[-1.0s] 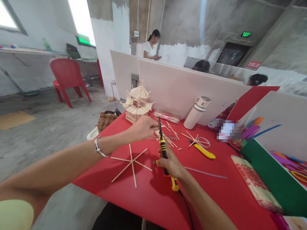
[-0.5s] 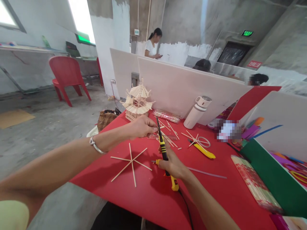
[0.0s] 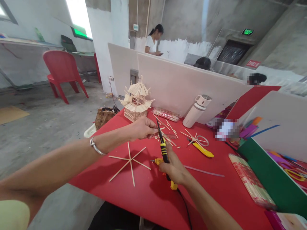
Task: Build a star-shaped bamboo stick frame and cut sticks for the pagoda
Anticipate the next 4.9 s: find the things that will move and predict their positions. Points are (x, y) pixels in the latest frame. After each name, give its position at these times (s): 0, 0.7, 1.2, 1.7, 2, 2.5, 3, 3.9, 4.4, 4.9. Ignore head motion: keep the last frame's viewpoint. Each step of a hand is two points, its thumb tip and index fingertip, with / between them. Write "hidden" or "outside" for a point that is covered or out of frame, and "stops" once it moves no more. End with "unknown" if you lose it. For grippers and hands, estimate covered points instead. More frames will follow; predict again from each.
yellow and black cutting pliers: (163, 148) (163, 149) (163, 150) (163, 151) (160, 146) (157, 145) (170, 153) (176, 156) (188, 148) (195, 138)
thin bamboo stick: (157, 130) (156, 131) (155, 132) (155, 132) (152, 129) (153, 129) (146, 131) (145, 130) (145, 129) (152, 127)
left hand: (158, 133)/(157, 136) (157, 134)/(155, 138) (157, 136)/(154, 141) (156, 137)/(154, 140) (155, 132)/(152, 136) (155, 131)/(150, 131) (144, 137)/(144, 136) unknown

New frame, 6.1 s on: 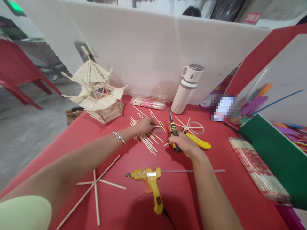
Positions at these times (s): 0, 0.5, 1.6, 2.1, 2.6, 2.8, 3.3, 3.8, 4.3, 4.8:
yellow and black cutting pliers: (173, 129) (171, 129) (170, 130) (170, 130) (169, 130) (169, 130) (169, 130) (169, 130) (169, 129) (149, 136)
thin bamboo stick: (158, 127) (158, 127) (159, 127) (159, 127) (159, 127) (159, 127) (159, 127) (159, 127) (158, 125) (128, 116)
left hand: (154, 127)/(155, 128) (154, 127)/(155, 128) (155, 128)/(156, 128) (155, 127)/(155, 128) (156, 128)/(155, 129) (156, 128)/(155, 129) (156, 128)/(155, 129) (156, 128)/(155, 129) (155, 125)/(155, 127) (128, 118)/(127, 121)
right hand: (170, 141)/(173, 138) (168, 142)/(171, 137) (168, 143)/(169, 138) (168, 143)/(169, 138) (168, 143)/(169, 138) (168, 143)/(169, 138) (168, 143)/(169, 138) (168, 143)/(168, 138) (168, 143)/(168, 137) (148, 162)/(147, 133)

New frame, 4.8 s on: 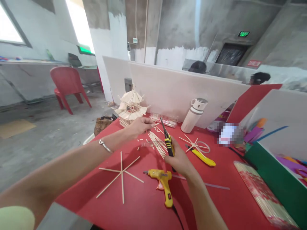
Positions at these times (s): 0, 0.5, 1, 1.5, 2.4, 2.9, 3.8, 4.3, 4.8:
yellow and black cutting pliers: (167, 141) (145, 146) (135, 150) (139, 153) (147, 155) (149, 154) (149, 154) (148, 156) (150, 152)
thin bamboo stick: (155, 125) (130, 130) (118, 134) (125, 137) (133, 142) (135, 142) (134, 144) (133, 144) (134, 142)
left hand: (156, 126)/(154, 128) (134, 134)/(132, 135) (121, 138)/(121, 140) (128, 142)/(131, 142) (135, 145)/(134, 151) (139, 144)/(135, 151) (139, 145)/(135, 152) (138, 149)/(136, 152) (137, 144)/(135, 150)
right hand: (166, 157)/(165, 139) (145, 169)/(150, 138) (134, 176)/(138, 142) (137, 177)/(141, 145) (144, 178)/(149, 145) (146, 176)/(151, 146) (146, 176)/(151, 145) (148, 177)/(147, 145) (148, 175)/(149, 149)

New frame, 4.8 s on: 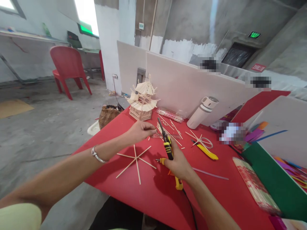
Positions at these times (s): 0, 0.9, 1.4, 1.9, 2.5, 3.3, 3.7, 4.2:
yellow and black cutting pliers: (166, 141) (187, 141) (198, 142) (198, 134) (205, 138) (203, 156) (194, 155) (181, 155)
thin bamboo stick: (154, 130) hidden hidden hidden hidden (157, 125) (161, 128) (166, 132)
right hand: (165, 160)/(164, 138) (187, 153)/(186, 140) (199, 152)/(196, 138) (196, 142)/(195, 130) (204, 147)/(196, 145) (202, 170)/(193, 168) (192, 186)/(180, 166) (177, 178)/(174, 161)

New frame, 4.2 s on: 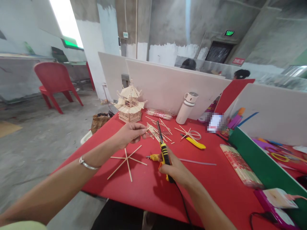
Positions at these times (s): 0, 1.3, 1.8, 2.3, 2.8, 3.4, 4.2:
yellow and black cutting pliers: (164, 148) (179, 126) stops
thin bamboo stick: (147, 129) (166, 129) stops
left hand: (148, 132)/(146, 133) (163, 129)/(163, 131) stops
right hand: (160, 169)/(158, 155) (176, 134)/(178, 132) stops

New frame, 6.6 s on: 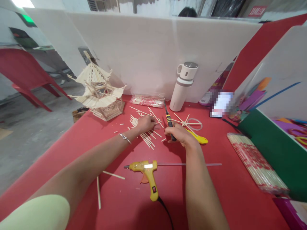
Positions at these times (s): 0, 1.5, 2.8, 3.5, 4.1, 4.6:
yellow and black cutting pliers: (169, 120) (141, 129) (99, 160) (111, 158) (114, 159) (114, 162)
thin bamboo stick: (157, 123) (117, 112) (52, 152) (59, 157) (68, 156) (67, 162)
left hand: (154, 124)/(154, 126) (119, 114)/(117, 116) (58, 156)/(61, 155) (64, 160)/(68, 166) (74, 164)/(79, 166) (72, 171)/(79, 172)
right hand: (166, 132)/(168, 129) (140, 151)/(137, 131) (101, 195)/(99, 159) (114, 192)/(112, 156) (118, 189)/(115, 156) (121, 190)/(114, 155)

